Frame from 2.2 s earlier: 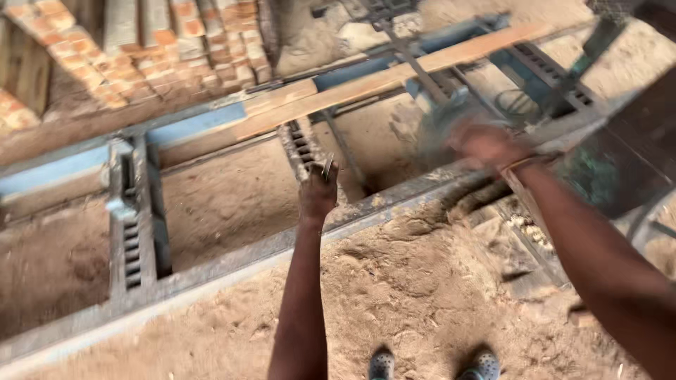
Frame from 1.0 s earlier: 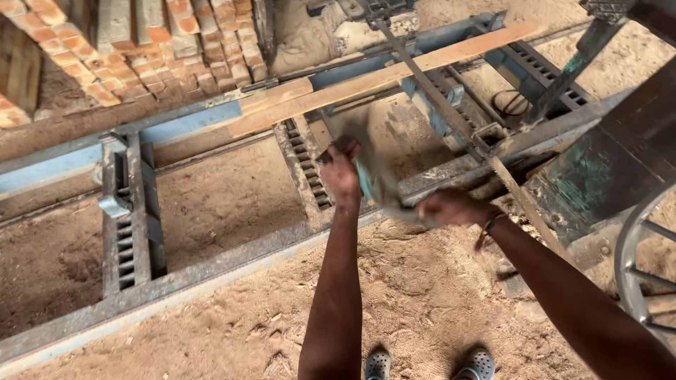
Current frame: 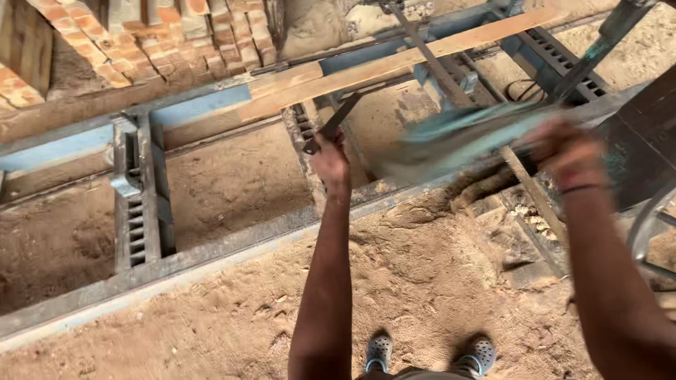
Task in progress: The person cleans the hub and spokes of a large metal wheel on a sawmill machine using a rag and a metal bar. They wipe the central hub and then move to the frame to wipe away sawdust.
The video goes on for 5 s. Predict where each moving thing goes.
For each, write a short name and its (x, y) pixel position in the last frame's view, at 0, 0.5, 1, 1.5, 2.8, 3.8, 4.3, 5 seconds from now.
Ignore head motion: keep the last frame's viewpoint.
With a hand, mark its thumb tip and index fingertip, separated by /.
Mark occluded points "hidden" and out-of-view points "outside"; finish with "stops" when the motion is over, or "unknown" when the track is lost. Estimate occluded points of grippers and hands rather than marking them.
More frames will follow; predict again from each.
teal-green cloth rag: (459, 139) (409, 168) (552, 172) (436, 176) (415, 220) (444, 198) (423, 141) (459, 133)
flat steel ruler bar: (333, 122) (350, 128) (325, 149) (330, 125) (391, 180) (423, 201) (398, 142) (402, 80)
left hand: (320, 128)/(334, 133) (321, 131)/(334, 128) (310, 142)/(323, 142) (307, 130)/(319, 124) (398, 169)/(417, 180) (443, 200)/(443, 197) (416, 142)/(417, 142) (385, 58)/(404, 76)
right hand: (555, 117)/(544, 122) (436, 177)/(431, 177) (474, 148)/(466, 149) (477, 182)/(473, 179) (435, 147)/(420, 140) (444, 192)/(451, 178) (422, 138)/(426, 122) (466, 131)/(465, 126)

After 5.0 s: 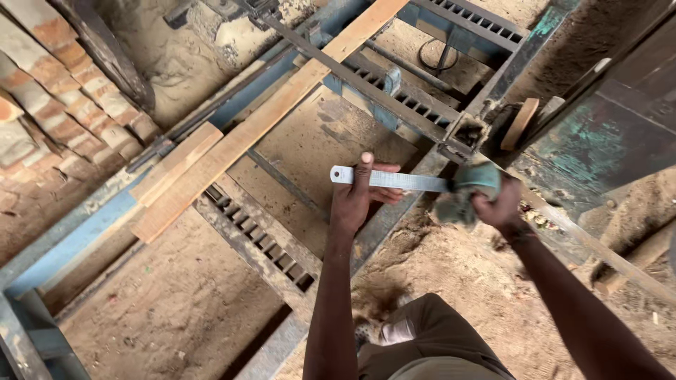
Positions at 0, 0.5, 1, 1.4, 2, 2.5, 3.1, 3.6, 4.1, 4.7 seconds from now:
teal-green cloth rag: (469, 192) (479, 172) (443, 153) (435, 139) (375, 70) (348, 53) (408, 137) (354, 192) (355, 202) (399, 216)
flat steel ruler bar: (396, 180) (403, 151) (403, 142) (394, 112) (328, 23) outside (395, 35) (416, 59) (378, 151) (392, 204)
left hand: (361, 157)/(393, 167) (376, 136)/(394, 142) (390, 128)/(409, 134) (390, 94)/(400, 109) (339, 23)/(350, 38) (349, 7)/(357, 16) (402, 34)/(406, 49) (420, 61)/(404, 71) (380, 151)/(377, 154) (388, 196)/(386, 199)
right hand: (479, 189)/(473, 180) (493, 157)/(498, 147) (442, 149)/(436, 142) (441, 141)/(434, 125) (366, 65)/(390, 68) (358, 29)/(388, 36) (415, 134)/(436, 146) (370, 205)/(367, 214) (363, 204)/(365, 219) (389, 220)/(402, 223)

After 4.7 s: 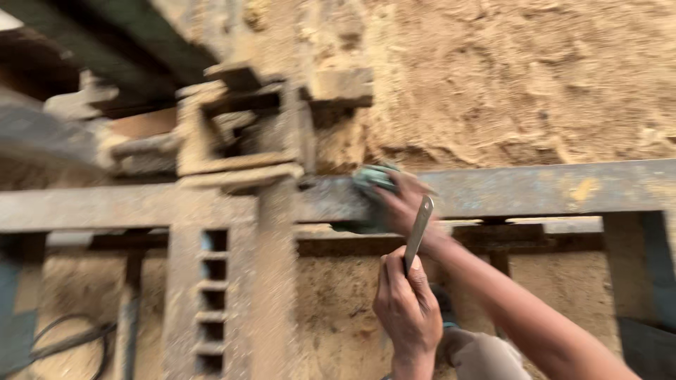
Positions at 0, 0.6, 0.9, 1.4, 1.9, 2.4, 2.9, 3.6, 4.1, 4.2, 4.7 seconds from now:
teal-green cloth rag: (372, 196) (571, 170) (348, 208) (416, 202) (494, 194) (531, 227) (425, 200) outside outside (656, 199) (517, 340)
flat steel ruler bar: (417, 234) (413, 243) (442, 264) (436, 235) (411, 193) (406, 218) (411, 275) (432, 345) outside outside outside
left hand: (412, 260)/(414, 256) (411, 260)/(414, 253) (435, 269)/(435, 248) (426, 246)/(428, 238) (408, 220)/(404, 214) (404, 240)/(404, 226) (403, 298)/(404, 267) (448, 306)/(449, 315) (419, 338)/(416, 339) (435, 344)/(436, 322) outside/(500, 359)
right hand: (390, 205)/(378, 182) (541, 126)/(552, 116) (349, 194)/(355, 184) (551, 156)/(556, 159) (446, 194)/(447, 193) (478, 199)/(484, 208) (431, 203)/(434, 205) outside outside outside/(674, 211) outside/(518, 301)

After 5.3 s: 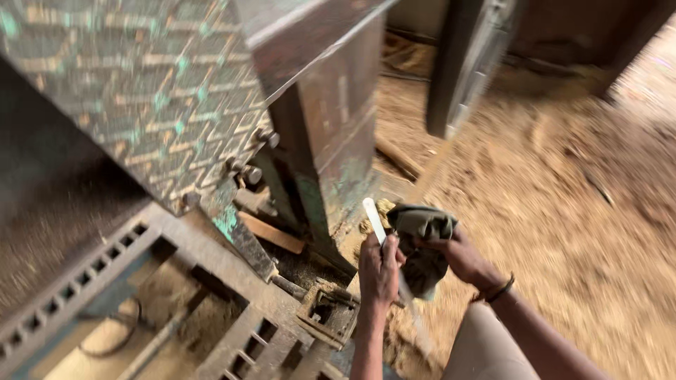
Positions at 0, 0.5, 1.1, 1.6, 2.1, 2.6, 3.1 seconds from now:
teal-green cloth rag: (423, 245) (390, 183) (340, 199) (301, 211) (299, 234) (403, 219) (378, 234)
flat steel ruler bar: (395, 269) (389, 207) (340, 199) (370, 145) (362, 144) (394, 145) (433, 157)
left hand: (392, 236)/(399, 252) (381, 192)/(390, 202) (326, 185)/(335, 183) (304, 201)/(299, 207) (306, 239)/(285, 236) (389, 209)/(389, 203) (365, 223)/(362, 221)
right hand: (421, 246)/(417, 226) (402, 186)/(391, 189) (350, 193)/(346, 180) (365, 143)/(361, 153) (363, 137)/(364, 139) (400, 134)/(399, 137) (429, 157)/(433, 151)

